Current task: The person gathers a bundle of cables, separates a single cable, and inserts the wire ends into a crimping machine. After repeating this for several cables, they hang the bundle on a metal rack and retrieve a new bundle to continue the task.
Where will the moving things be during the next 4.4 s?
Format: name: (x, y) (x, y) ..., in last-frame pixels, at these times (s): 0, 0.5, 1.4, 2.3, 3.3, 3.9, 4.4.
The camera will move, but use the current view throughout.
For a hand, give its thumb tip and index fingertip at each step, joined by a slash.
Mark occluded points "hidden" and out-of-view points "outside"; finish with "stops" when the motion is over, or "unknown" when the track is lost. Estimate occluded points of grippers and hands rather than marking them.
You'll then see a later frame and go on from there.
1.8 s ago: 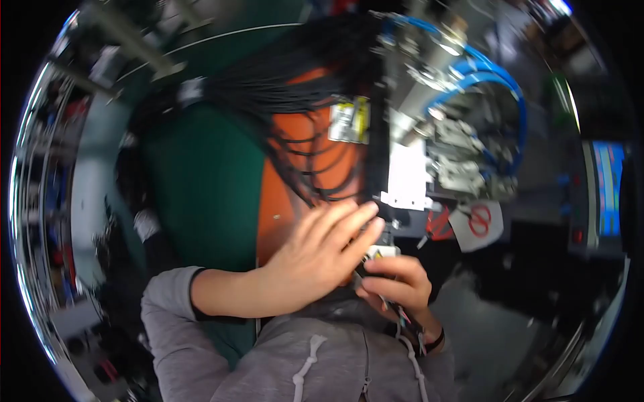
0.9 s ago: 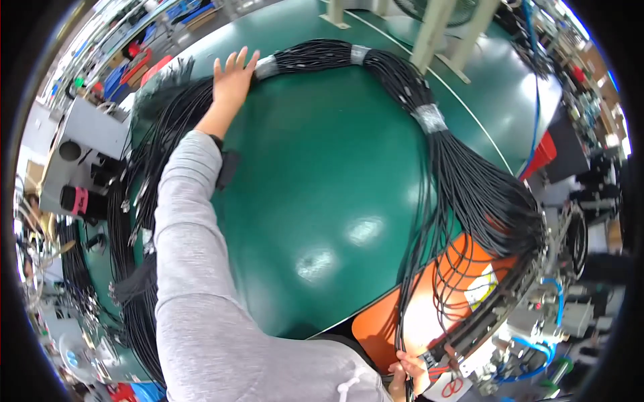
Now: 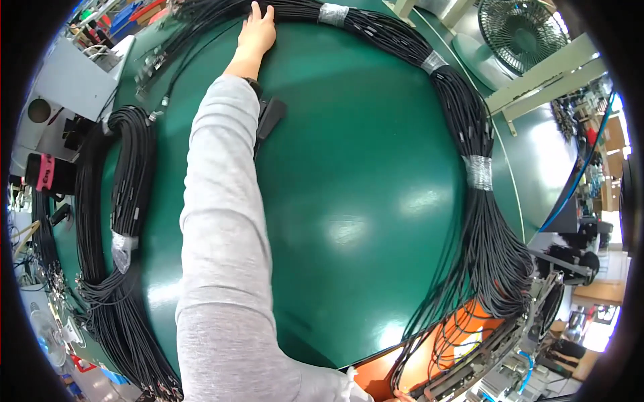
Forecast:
taped black cable bundle: (458, 100) (467, 117) stops
small bunch of loose black cables: (413, 347) (401, 352) (443, 379) (434, 373) (412, 355) (414, 350) (416, 351)
left hand: (273, 21)/(257, 5) (440, 213)/(476, 175) outside outside (393, 398)/outside (397, 393)/(408, 395) (395, 389)/(405, 390)
right hand: outside/(404, 396) (383, 395)/(393, 401) outside outside (404, 398)/(403, 400) (401, 394)/(400, 396) (401, 393)/(402, 395)

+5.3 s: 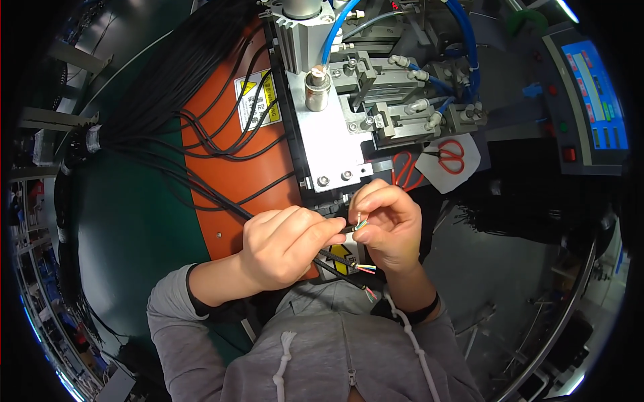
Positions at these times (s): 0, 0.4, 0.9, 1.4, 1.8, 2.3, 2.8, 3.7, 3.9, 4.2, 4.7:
small bunch of loose black cables: (216, 198) (218, 199) (223, 204) (223, 211) (219, 208) (220, 200) (217, 200) (220, 205) (221, 207) stops
left hand: (340, 236)/(335, 221) (337, 233)/(337, 218) (326, 229)/(347, 212) (328, 222)/(342, 204) (322, 222)/(332, 206) (341, 233)/(342, 215) (331, 234)/(332, 224) (329, 229)/(347, 215) (330, 227)/(350, 217) (331, 229)/(351, 218) (328, 219)/(344, 201)
right hand: (347, 244)/(352, 208) (347, 230)/(359, 212) (362, 208)/(373, 208) (357, 197)/(362, 199) (353, 193)/(358, 194) (356, 234)/(371, 213) (351, 219)/(364, 212) (366, 206)/(371, 204) (365, 207)/(371, 208) (365, 212)/(370, 212) (356, 196)/(361, 199)

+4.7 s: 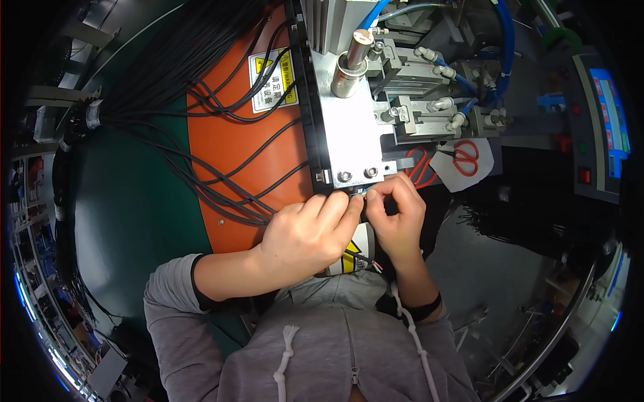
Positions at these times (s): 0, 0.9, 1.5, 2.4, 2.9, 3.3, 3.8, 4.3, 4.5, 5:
small bunch of loose black cables: (227, 196) (196, 180) (214, 186) (222, 192) (226, 198) (229, 191) (223, 192) (221, 194) (222, 187) (224, 187)
left hand: (338, 213)/(358, 195) (316, 220)/(302, 192) (350, 235)/(354, 218) (330, 219)/(347, 205) (335, 214)/(357, 199) (335, 213)/(352, 196) (310, 215)/(317, 198) (345, 238)/(358, 224) (346, 226)/(353, 210) (347, 228)/(344, 217)
right hand: (369, 190)/(374, 194) (373, 232)/(387, 224) (358, 235)/(377, 215) (371, 212)/(382, 208) (368, 195)/(374, 196) (364, 195)/(368, 196) (346, 224)/(348, 215) (359, 259)/(379, 247) (359, 227)/(381, 207) (353, 221)/(366, 209)

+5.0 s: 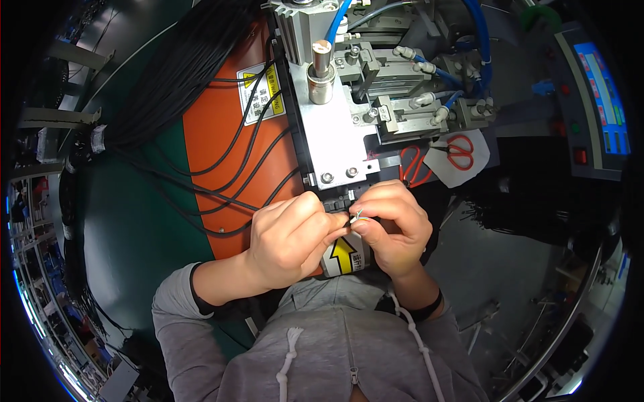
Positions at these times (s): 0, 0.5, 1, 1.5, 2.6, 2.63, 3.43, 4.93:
taped black cable bundle: (91, 141) (91, 141) (91, 141) (91, 141) (91, 141) (91, 141) (91, 141) (67, 155)
small bunch of loose black cables: (221, 197) (219, 202) (225, 204) (234, 189) (229, 210) (228, 210) (231, 204) (217, 161)
left hand: (340, 229)/(335, 219) (338, 230)/(333, 225) (328, 225)/(342, 213) (331, 226)/(349, 214) (332, 223)/(340, 203) (332, 222)/(340, 203) (334, 214)/(340, 202) (259, 29)/(226, 13)
right hand: (345, 221)/(356, 209) (346, 217)/(360, 210) (362, 221)/(372, 213) (367, 229)/(371, 222) (364, 198)/(366, 196) (364, 197)/(366, 196) (369, 192)/(370, 194) (302, 274)/(301, 270)

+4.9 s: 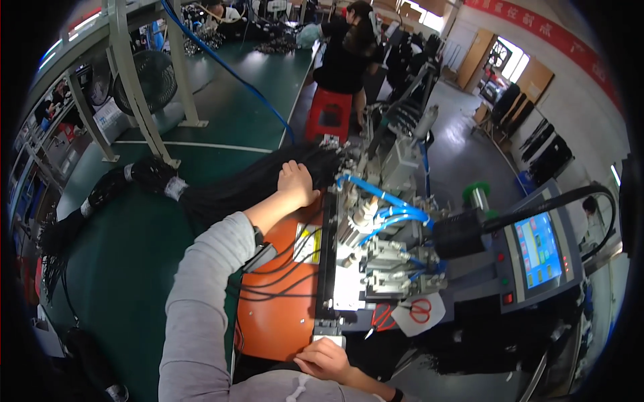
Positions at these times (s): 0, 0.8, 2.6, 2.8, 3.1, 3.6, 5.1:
taped black cable bundle: (159, 178) (159, 175) (172, 177) (168, 175) (161, 174) (151, 170) (151, 170)
taped black cable bundle: hidden hidden hidden (522, 328) (522, 328) (522, 338) (564, 348)
left hand: (316, 192)/(301, 168) (319, 175)/(313, 170) (292, 197)/(298, 169) (259, 163)/(272, 148) (265, 121)/(265, 103) (471, 367)/(478, 376) (530, 387)/(534, 372)
right hand: (293, 360)/(296, 355) (303, 352)/(308, 348) (302, 355)/(305, 346) (295, 346)/(297, 341) (463, 359)/(462, 360) (527, 371)/(542, 363) (558, 364)/(576, 362)

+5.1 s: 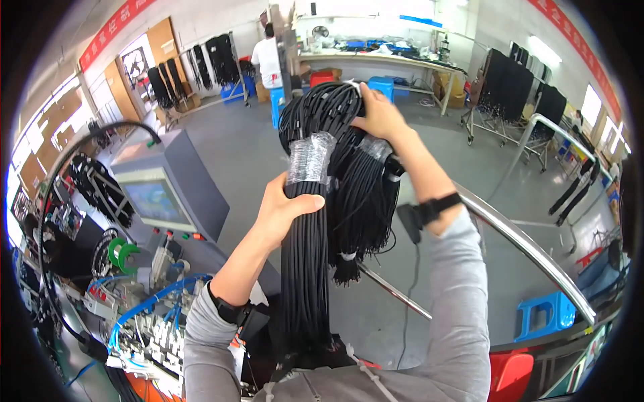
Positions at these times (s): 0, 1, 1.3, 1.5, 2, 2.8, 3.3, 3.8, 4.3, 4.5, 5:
left hand: (319, 204)/(314, 184) outside (448, 393)/(401, 385) (433, 371)/(160, 364) unknown

